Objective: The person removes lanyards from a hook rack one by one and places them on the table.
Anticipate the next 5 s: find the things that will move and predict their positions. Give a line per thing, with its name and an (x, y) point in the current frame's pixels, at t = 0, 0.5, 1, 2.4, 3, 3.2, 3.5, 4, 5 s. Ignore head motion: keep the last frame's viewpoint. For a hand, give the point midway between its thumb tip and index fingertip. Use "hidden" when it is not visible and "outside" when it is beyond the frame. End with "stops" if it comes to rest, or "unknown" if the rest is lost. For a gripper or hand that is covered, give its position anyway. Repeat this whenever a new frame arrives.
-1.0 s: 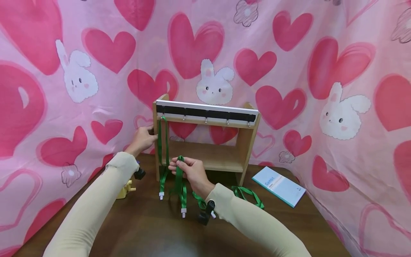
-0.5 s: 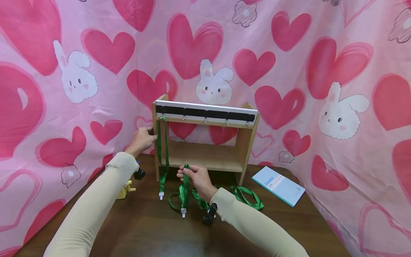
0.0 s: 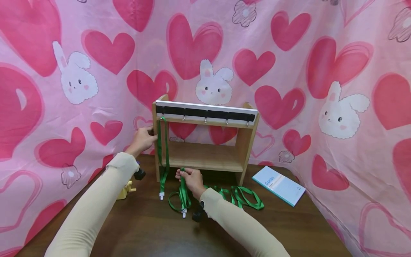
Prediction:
green lanyard with white clip: (164, 156) (164, 156) (164, 156) (162, 156) (161, 156) (162, 156) (162, 155) (155, 161) (154, 194)
right hand: (177, 173) (175, 178) (176, 180) (156, 121) (158, 121) (158, 121) (156, 120) (148, 129) (149, 172)

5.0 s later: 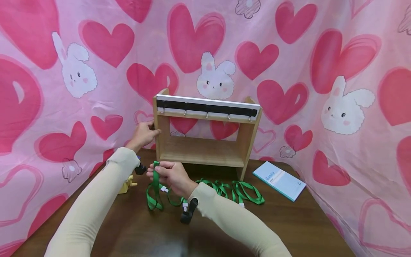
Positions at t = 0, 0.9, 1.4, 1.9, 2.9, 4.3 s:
right hand: (150, 168) (155, 168) (155, 171) (154, 175) (173, 163) unknown

